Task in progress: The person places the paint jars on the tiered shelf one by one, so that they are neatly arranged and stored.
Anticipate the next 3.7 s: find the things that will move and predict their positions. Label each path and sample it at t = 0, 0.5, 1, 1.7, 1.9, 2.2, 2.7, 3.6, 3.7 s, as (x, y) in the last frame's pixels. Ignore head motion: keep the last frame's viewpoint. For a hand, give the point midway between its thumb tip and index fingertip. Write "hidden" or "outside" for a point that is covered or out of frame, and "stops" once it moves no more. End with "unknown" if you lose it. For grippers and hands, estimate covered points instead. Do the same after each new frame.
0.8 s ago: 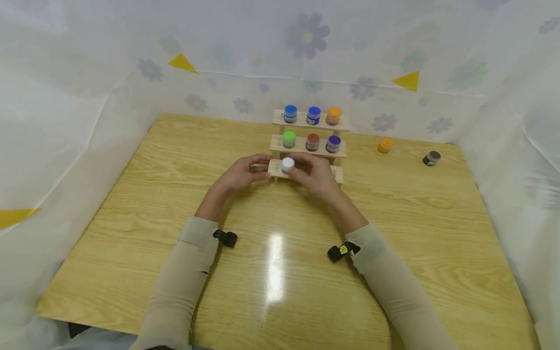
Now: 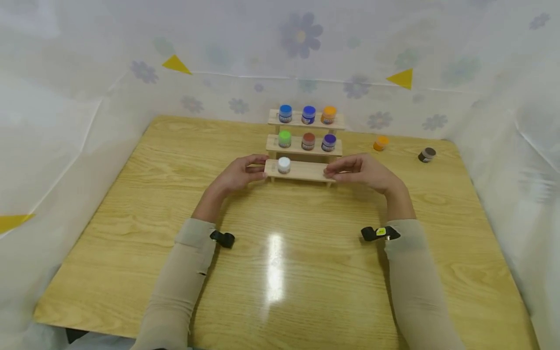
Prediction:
orange paint jar: (381, 143) (381, 143) (381, 143) (379, 143) (379, 144) (376, 147) (366, 157) (349, 155) (347, 155)
right hand: (335, 173) (384, 149) (395, 144) (387, 139) (385, 139) (382, 143) (372, 153) (352, 150) (350, 151)

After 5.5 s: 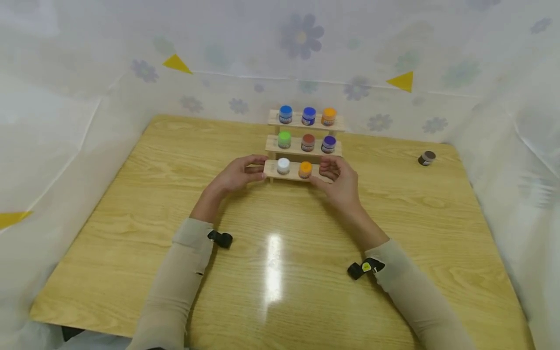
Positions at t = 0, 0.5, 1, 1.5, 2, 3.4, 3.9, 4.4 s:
black paint jar: (427, 158) (427, 158) (427, 158) (427, 158) (427, 158) (394, 160) (369, 161) (338, 165)
right hand: (317, 168) (350, 158) (391, 158) (435, 164) (439, 154) (400, 157) (374, 160) (344, 165)

